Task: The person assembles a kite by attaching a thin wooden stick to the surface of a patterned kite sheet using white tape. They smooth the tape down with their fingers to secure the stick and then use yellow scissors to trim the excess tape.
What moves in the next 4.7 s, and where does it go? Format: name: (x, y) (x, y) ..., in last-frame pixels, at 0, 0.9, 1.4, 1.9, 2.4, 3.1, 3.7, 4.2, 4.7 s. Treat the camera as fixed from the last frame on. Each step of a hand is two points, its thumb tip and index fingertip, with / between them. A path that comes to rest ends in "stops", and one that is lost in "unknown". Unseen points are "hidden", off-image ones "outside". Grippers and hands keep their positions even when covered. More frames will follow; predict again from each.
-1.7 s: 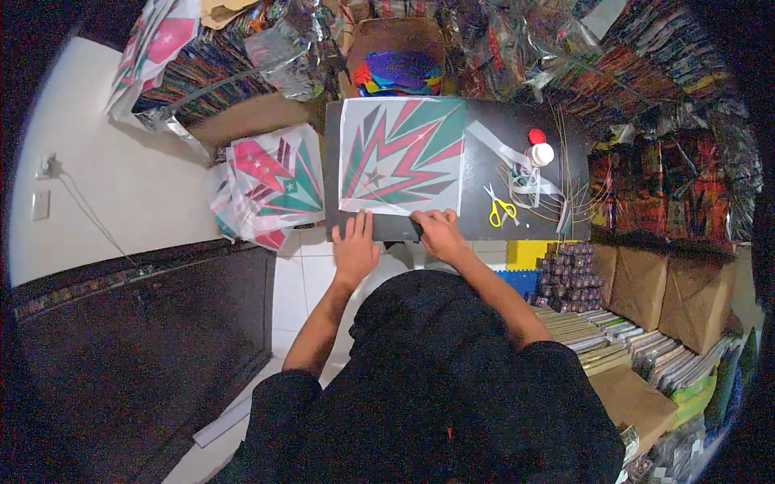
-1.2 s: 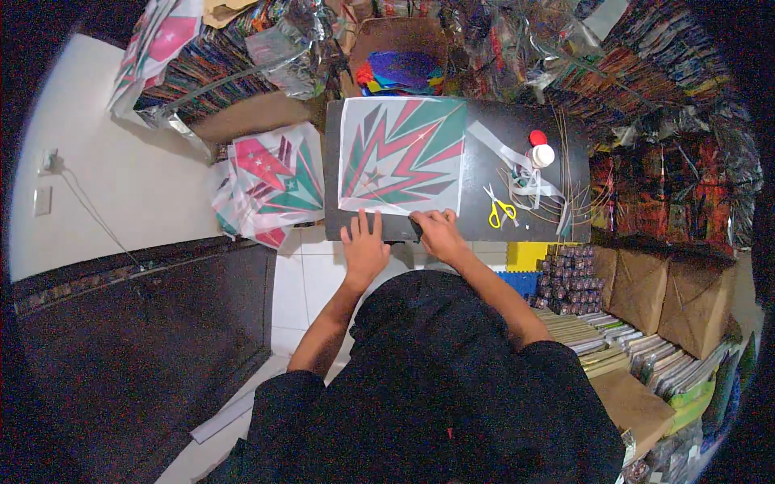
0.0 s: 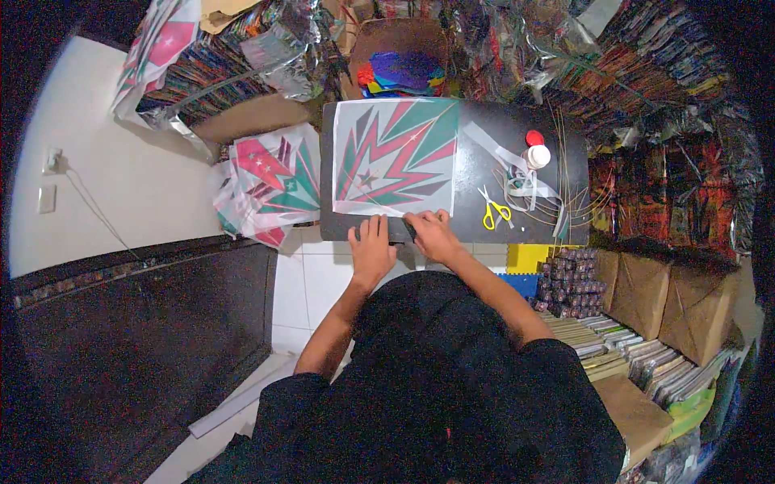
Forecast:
left hand: (392, 246)/(384, 215) (368, 241)/(363, 211) (335, 233)/(334, 210) (342, 222)/(336, 207) (392, 236)/(402, 216) (395, 235)/(406, 215) (380, 224)/(387, 206) (394, 239)/(400, 214) (355, 232)/(358, 210)
right hand: (417, 239)/(406, 217) (417, 239)/(407, 217) (417, 239)/(407, 216) (436, 236)/(431, 212) (425, 243)/(419, 223) (436, 248)/(433, 227) stops

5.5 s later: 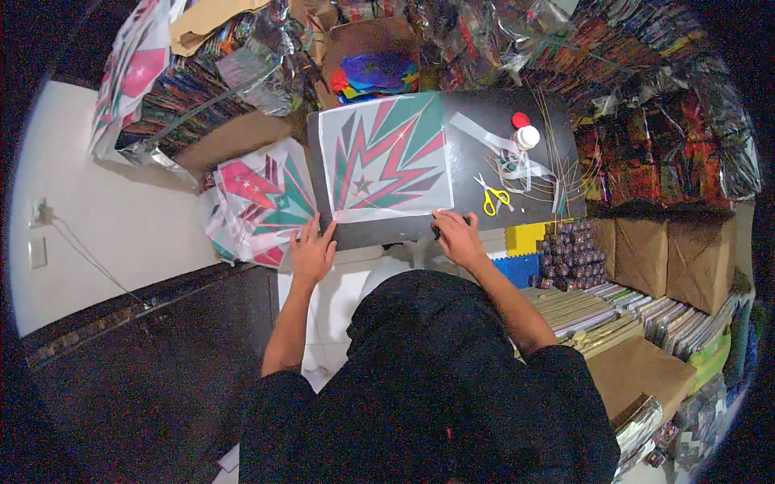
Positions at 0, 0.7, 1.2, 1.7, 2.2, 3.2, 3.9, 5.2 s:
patterned kite with star design: (386, 157) (383, 157) (381, 156) (378, 159) (365, 164) (342, 166) (356, 161) (346, 151)
yellow-handled scissors: (493, 196) (493, 196) (493, 196) (493, 196) (493, 196) (493, 196) (493, 196) (470, 191)
left hand: (332, 241)/(331, 220) (332, 209)/(318, 202) (322, 184)/(310, 181) (316, 173)/(307, 172) (304, 188)/(295, 190) (319, 214)/(308, 203) (363, 219)/(354, 200) (358, 199)/(347, 182)
right hand: (441, 240)/(435, 223) (449, 224)/(446, 211) (484, 223)/(485, 212) (492, 213)/(494, 202) (491, 206)/(494, 194) (432, 193)/(433, 185) (427, 172)/(425, 165) (471, 200)/(477, 178)

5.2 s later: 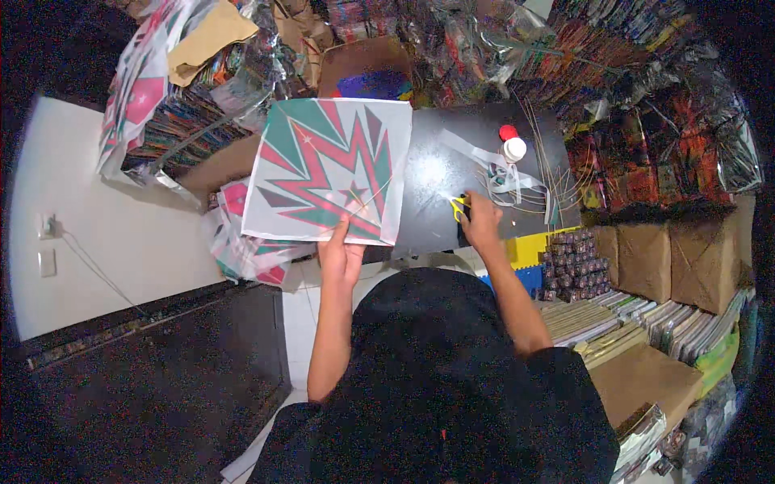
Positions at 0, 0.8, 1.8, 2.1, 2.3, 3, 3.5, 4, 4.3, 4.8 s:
patterned kite with star design: (331, 172) (323, 169) (309, 146) (312, 145) (308, 148) (308, 144) (306, 138) stops
yellow-handled scissors: (459, 206) (454, 203) (493, 160) (453, 205) (429, 244) (423, 234) (420, 233) (417, 237) stops
left hand: (345, 217)/(336, 201) (340, 215)/(329, 200) (325, 193)/(327, 176) stops
right hand: (462, 215)/(466, 193) (460, 216)/(467, 202) (477, 158)/(480, 159) (471, 208)/(444, 228) (449, 252)/(428, 271) (443, 243)/(418, 263) (435, 246)/(415, 264) (413, 251)/(415, 269) (412, 253)/(413, 273) (407, 254)/(406, 273)

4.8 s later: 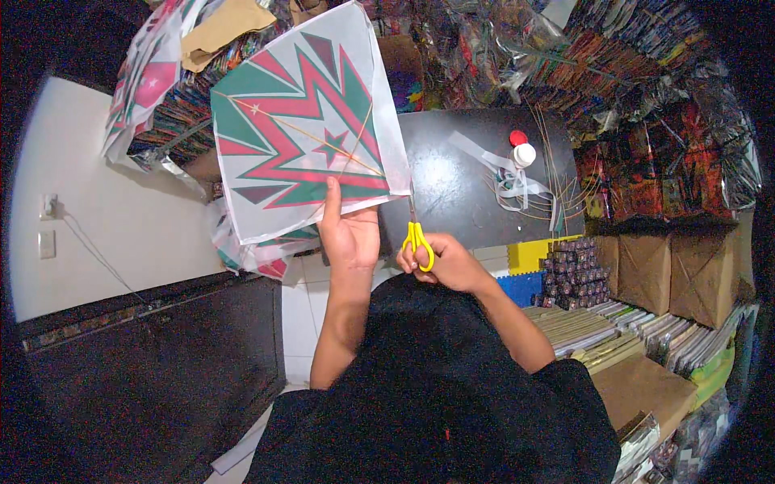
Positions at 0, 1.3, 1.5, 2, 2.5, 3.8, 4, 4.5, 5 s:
patterned kite with star design: (311, 128) (304, 123) (305, 123) (300, 124) (301, 124) (296, 121) (296, 120) stops
left hand: (328, 180)/(329, 161) (385, 189)/(350, 159) stops

